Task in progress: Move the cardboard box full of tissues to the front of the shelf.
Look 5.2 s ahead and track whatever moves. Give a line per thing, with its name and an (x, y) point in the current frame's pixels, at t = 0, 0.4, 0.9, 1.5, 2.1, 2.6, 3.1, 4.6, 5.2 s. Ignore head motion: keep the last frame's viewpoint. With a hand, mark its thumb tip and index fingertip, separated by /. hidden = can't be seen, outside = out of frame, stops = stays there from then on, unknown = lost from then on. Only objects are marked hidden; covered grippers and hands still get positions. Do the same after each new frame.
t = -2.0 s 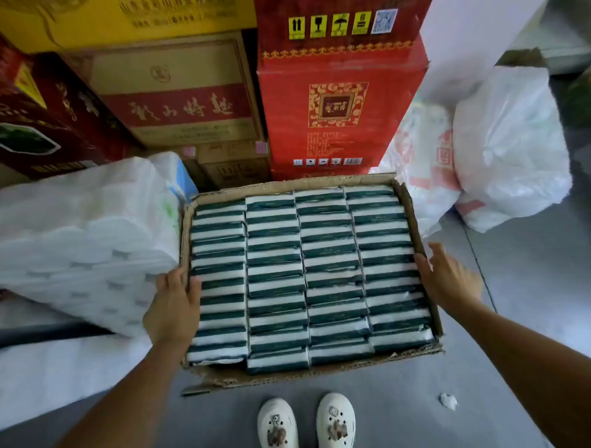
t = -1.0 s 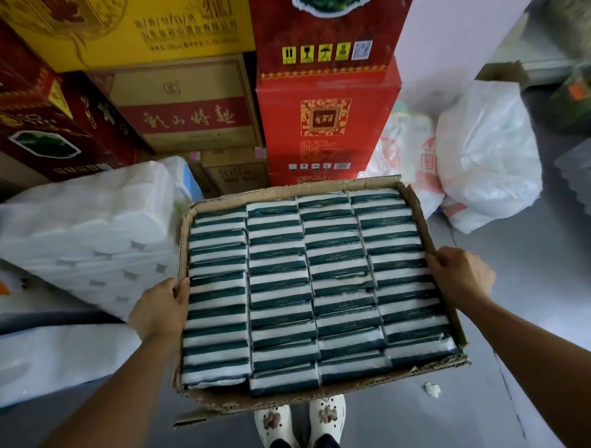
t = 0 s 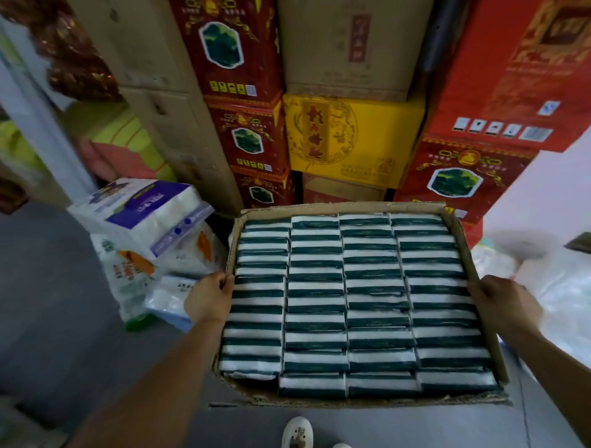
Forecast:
cardboard box of tissue packs: (351, 300) (287, 303) (125, 379) outside outside hidden hidden hidden hidden
left hand: (229, 275)/(226, 290) (139, 339)/(148, 349) outside outside unknown
right hand: (471, 280)/(482, 304) (383, 233)/(394, 249) (197, 254)/(216, 260) outside outside unknown

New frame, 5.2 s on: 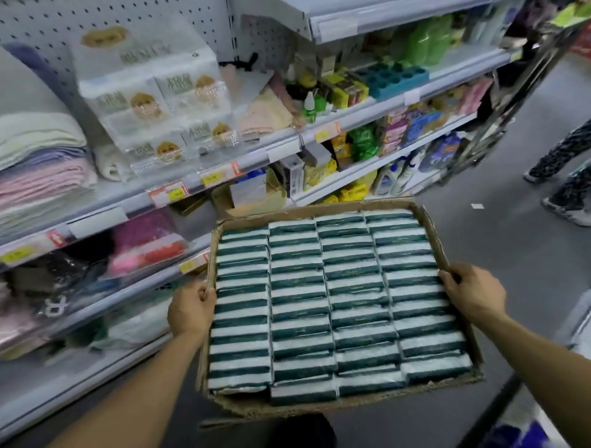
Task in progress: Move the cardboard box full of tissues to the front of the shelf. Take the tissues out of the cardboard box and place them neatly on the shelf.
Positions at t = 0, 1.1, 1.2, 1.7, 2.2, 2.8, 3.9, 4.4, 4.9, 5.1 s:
cardboard box of tissue packs: (332, 300) (329, 252) (328, 250) (330, 249) stops
green and white tissue pack: hidden hidden hidden hidden hidden hidden (304, 237) (321, 202) (362, 131) (401, 93)
green and white tissue pack: hidden hidden hidden hidden hidden hidden hidden (287, 247) (337, 175) (380, 138)
left hand: (208, 291)/(211, 301) (243, 282)/(246, 285) (244, 279)/(245, 282) (262, 271)/(245, 272) (304, 293)/(279, 283) (297, 295)/(280, 284) (284, 288)/(274, 280) (272, 242)/(267, 243) (317, 147)/(320, 146) (377, 96)/(358, 99)
right hand: (445, 272)/(445, 282) (381, 203)/(389, 209) (379, 202)/(388, 208) (373, 203)/(377, 196) (340, 250)/(332, 245) (293, 267)/(284, 265) (311, 236)/(314, 227) (332, 202)/(331, 197) (374, 160)/(378, 130) (409, 129)/(415, 94)

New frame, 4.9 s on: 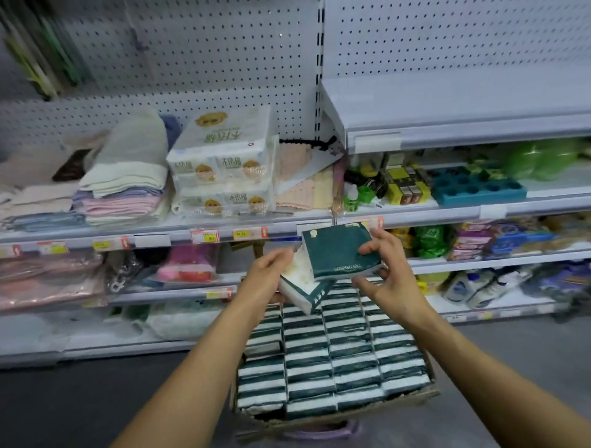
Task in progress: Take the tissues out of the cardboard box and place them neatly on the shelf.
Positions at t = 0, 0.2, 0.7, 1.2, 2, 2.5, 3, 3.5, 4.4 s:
green and white tissue pack: (341, 250) (383, 229) (527, 173) (509, 115) (416, 84) (393, 70) (360, 64) (381, 33) (378, 41)
green and white tissue pack: (303, 282) (347, 264) (484, 220) (458, 157) (369, 98) (361, 91) (349, 86) (363, 61) (404, 58)
left hand: (291, 251)/(298, 249) (352, 226)/(342, 220) (491, 187)/(476, 173) (462, 134)/(455, 121) (364, 82)/(364, 67) (356, 75)/(354, 64) (344, 72)/(343, 61) (333, 46)/(347, 64) (380, 32)/(371, 29)
right hand: (351, 281)/(359, 254) (386, 266)/(402, 233) (570, 171)/(559, 145) (553, 102)/(551, 103) (425, 79)/(421, 54) (407, 62)/(400, 51) (373, 54)/(366, 43) (374, 64)/(372, 50) (404, 39)/(406, 32)

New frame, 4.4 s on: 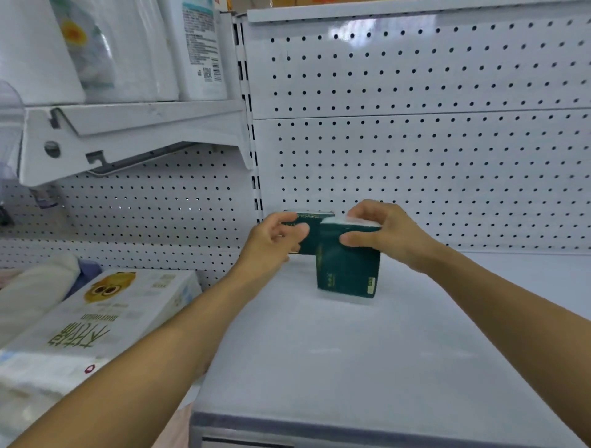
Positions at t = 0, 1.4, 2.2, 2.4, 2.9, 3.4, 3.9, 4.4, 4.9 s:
green and white tissue pack: (348, 258) (356, 233) stops
left hand: (305, 225)/(299, 215) (304, 236)/(280, 209) (218, 432)/(193, 366) outside outside outside outside outside outside
right hand: (342, 237)/(349, 225) (369, 237)/(388, 227) (297, 407)/(306, 342) outside outside outside outside outside outside

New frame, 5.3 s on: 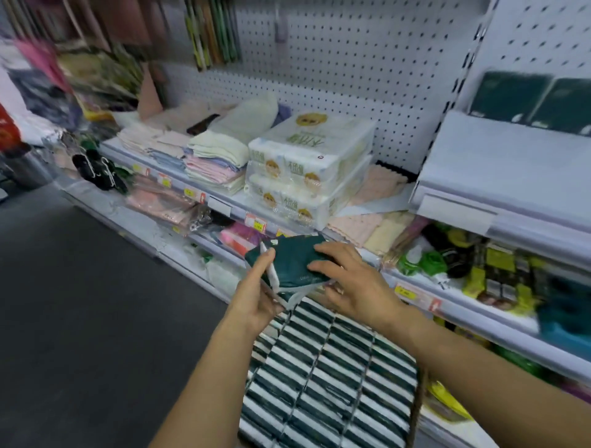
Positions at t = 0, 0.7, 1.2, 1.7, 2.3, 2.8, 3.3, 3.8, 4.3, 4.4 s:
green and white tissue pack: (298, 260) (367, 192) (495, 136) outside outside outside outside stops
green and white tissue pack: (270, 268) (339, 163) (470, 92) (581, 106) outside outside outside outside outside outside
left hand: (275, 250)/(290, 259) (340, 159)/(340, 167) (461, 107)/(428, 115) (535, 110)/(508, 113) (564, 107)/(541, 102) (586, 101)/(553, 93) outside outside outside (589, 138)/outside
right hand: (321, 285)/(311, 262) (411, 180)/(396, 175) (492, 136)/(469, 152) outside outside outside outside outside outside outside

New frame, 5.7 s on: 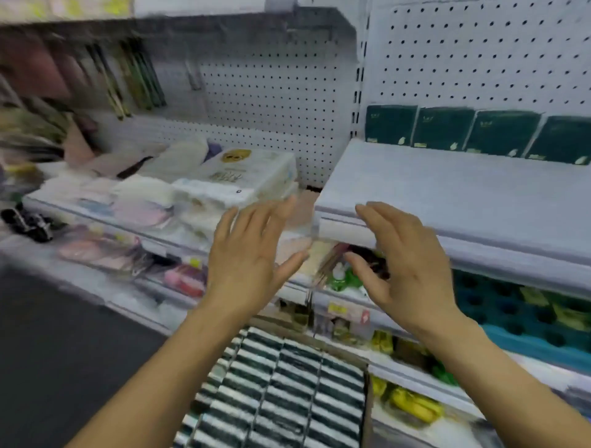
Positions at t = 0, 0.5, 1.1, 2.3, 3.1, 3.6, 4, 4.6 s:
green and white tissue pack: hidden hidden hidden (196, 335) (374, 259) outside outside outside
green and white tissue pack: hidden hidden hidden (188, 356) (325, 289) outside outside (570, 152)
left hand: (305, 249)/(287, 200) (200, 344)/(186, 310) (213, 369)/(204, 347) (202, 334)/(190, 346) (344, 236)/(354, 250) outside outside (589, 143)/(572, 137)
right hand: (352, 250)/(362, 208) (246, 342)/(241, 316) (234, 352)/(231, 345) (212, 355)/(208, 347) (379, 247)/(393, 237) outside outside outside

